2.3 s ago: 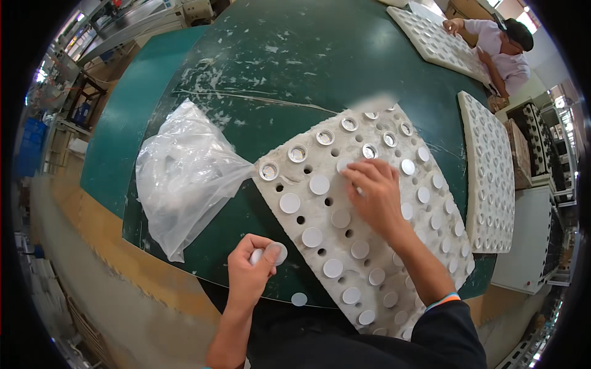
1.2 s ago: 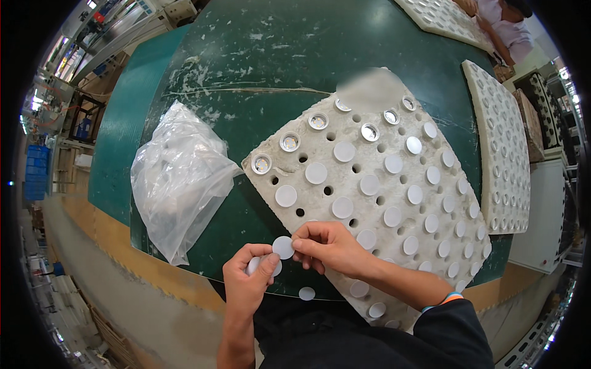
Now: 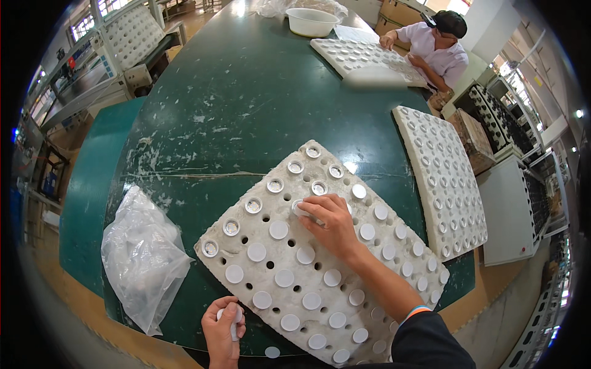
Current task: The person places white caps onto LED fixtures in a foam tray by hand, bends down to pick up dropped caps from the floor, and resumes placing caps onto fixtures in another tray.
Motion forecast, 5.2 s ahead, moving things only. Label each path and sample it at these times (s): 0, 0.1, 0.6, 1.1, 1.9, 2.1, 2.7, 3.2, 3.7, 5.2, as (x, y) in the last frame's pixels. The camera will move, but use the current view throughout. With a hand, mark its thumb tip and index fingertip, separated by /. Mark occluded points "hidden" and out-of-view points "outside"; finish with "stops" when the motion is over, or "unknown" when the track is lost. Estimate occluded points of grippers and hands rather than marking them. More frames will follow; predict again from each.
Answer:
stack of white caps: (231, 320) (231, 320) (232, 318) (231, 316) (228, 338) (223, 337) (226, 331) (238, 322) (250, 316) (244, 317)
white round cap: hidden hidden hidden hidden (239, 328) (241, 323) (241, 318) (251, 307) (318, 188) (318, 186)
left hand: (232, 303)/(234, 302) (233, 303)/(234, 301) (236, 302)/(236, 301) (234, 306)/(234, 301) (217, 317)/(228, 320) (212, 318)/(229, 317) (233, 319)/(237, 322) (246, 311)/(250, 315) (246, 301)/(256, 292) (246, 306)/(250, 299)
right hand: (304, 219)/(302, 206) (304, 217)/(302, 204) (303, 216)/(299, 205) (306, 221)/(300, 212) (247, 324)/(253, 327) (250, 318)/(255, 322) (254, 313)/(253, 317) (266, 316)/(259, 302) (324, 196)/(324, 184) (322, 199)/(319, 192)

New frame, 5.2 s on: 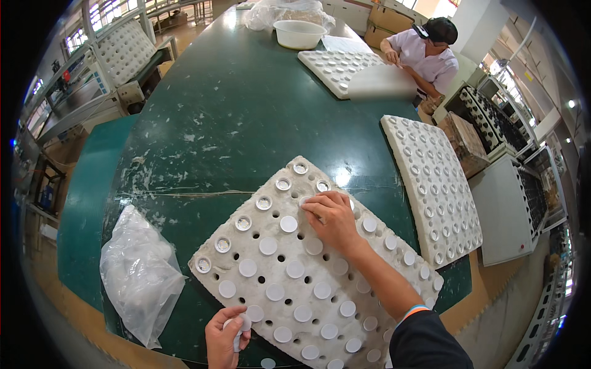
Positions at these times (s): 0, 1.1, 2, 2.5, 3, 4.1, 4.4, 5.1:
stack of white caps: (238, 329) (226, 345) (229, 342) (253, 328) (235, 327) (241, 324) (237, 328) (228, 346)
white round cap: hidden (242, 339) (250, 332) (275, 320) (328, 219) (323, 186) (317, 185) (316, 194)
left hand: (240, 319)/(244, 312) (233, 335)/(234, 330) (241, 331)/(242, 333) (269, 321)/(269, 317) (228, 306)/(243, 301) (236, 309)/(243, 300) (231, 312)/(239, 303) (236, 332)/(238, 325)
right hand: (310, 214)/(307, 207) (250, 335)/(254, 338) (257, 325)/(255, 331) (286, 320)/(274, 318) (317, 232)/(315, 222) (326, 193)/(324, 183) (326, 196)/(320, 190) (247, 331)/(248, 326)

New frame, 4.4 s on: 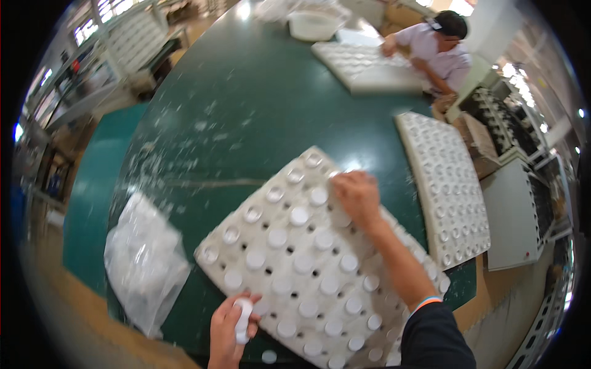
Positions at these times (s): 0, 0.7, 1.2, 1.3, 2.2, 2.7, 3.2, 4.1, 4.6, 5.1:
stack of white caps: (243, 319) (232, 337) (219, 336) (220, 334) (215, 325) (214, 325) (214, 310) (188, 285) (189, 291) (211, 310)
white round cap: hidden (242, 325) (234, 317) (234, 317) (231, 312) (232, 313) (224, 296) (213, 252) stops
left hand: (238, 303)/(247, 293) (241, 323)/(244, 315) (219, 321)/(228, 318) (222, 321)/(229, 320) (218, 310)/(225, 312) (221, 311)/(226, 315) (219, 297)/(227, 299) (175, 263)/(185, 249) (176, 270)/(189, 269) (206, 301)/(217, 286)
right hand: (342, 188)/(337, 181) (253, 323)/(254, 317) (244, 312)/(246, 315) (244, 311)/(246, 315) (242, 311)/(246, 315) (247, 317)/(243, 306) (239, 300)/(224, 289) (227, 258)/(216, 248) (226, 258)/(216, 249) (226, 289)/(220, 278)

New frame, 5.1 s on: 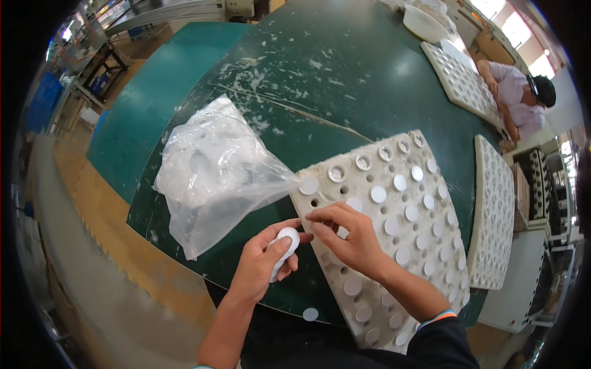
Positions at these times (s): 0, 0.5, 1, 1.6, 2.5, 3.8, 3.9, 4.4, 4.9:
stack of white caps: (284, 249) (289, 262) (286, 258) (293, 257) (288, 242) (297, 256) (297, 263) (289, 261) (296, 253)
white round cap: hidden (307, 252) (310, 245) (325, 253) (335, 172) (341, 172) stops
white round cap: hidden hidden hidden hidden hidden (320, 250) (318, 251) (315, 248) (325, 239)
left hand: (289, 237)/(297, 224) (306, 253)/(306, 254) (298, 242)/(299, 246) (310, 252)/(311, 244) (294, 232)/(298, 230) (309, 247)/(310, 251) (304, 243)/(309, 250) (305, 246)/(303, 251) (307, 239)/(308, 245)
right hand: (316, 229)/(313, 216) (314, 249)/(319, 249) (316, 241)/(314, 247) (327, 245)/(321, 255) (338, 188)/(337, 173) (326, 252)/(321, 256) (328, 251)/(323, 259) (323, 248)/(317, 256) (327, 250)/(330, 233)

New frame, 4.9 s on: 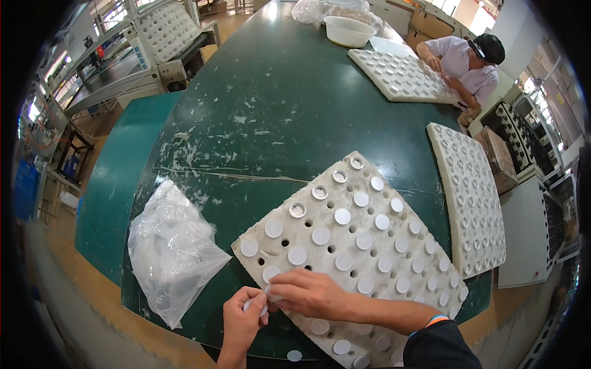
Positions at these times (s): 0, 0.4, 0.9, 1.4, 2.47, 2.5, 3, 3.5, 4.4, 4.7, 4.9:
stack of white caps: (255, 307) (257, 302) (257, 299) (253, 298) (251, 319) (251, 319) (222, 304) (244, 310) (246, 306) (249, 302) (250, 302)
white round cap: (272, 292) (297, 206) stops
white round cap: hidden hidden hidden hidden (267, 301) (267, 301) (268, 304) (270, 301) (320, 190) stops
left hand: (260, 294)/(265, 297) (256, 288)/(264, 277) (258, 289)/(262, 290) (255, 290)/(258, 294) (251, 297)/(259, 302) (252, 297)/(260, 302) (232, 289)/(230, 277) (259, 302)/(258, 302) (236, 283)/(250, 274) (241, 281)/(254, 273) (243, 282)/(254, 277)
right hand: (281, 299)/(276, 286) (304, 218)/(300, 205) (302, 217)/(299, 205) (309, 218)/(302, 208) (278, 297)/(279, 304) (278, 297)/(279, 304) (277, 301)/(280, 309) (280, 298)/(280, 305) (322, 197)/(322, 188) stops

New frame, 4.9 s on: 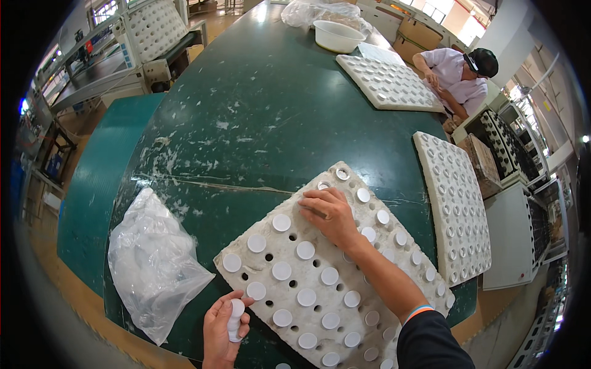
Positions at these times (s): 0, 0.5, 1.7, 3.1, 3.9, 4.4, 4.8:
stack of white caps: (235, 319) (232, 316) (239, 330) (242, 330) (249, 309) stops
white round cap: hidden hidden (256, 320) (267, 312) (325, 186) stops
left hand: (227, 299)/(238, 293) (229, 302)/(235, 291) (246, 317)/(249, 318) (248, 316)/(247, 319) (256, 303)/(255, 294) (254, 302)/(251, 304) (251, 301)/(249, 304)
right hand: (305, 213)/(303, 202) (306, 211)/(303, 201) (267, 312)/(269, 317) (270, 305)/(266, 314) (326, 195)/(327, 185) stops

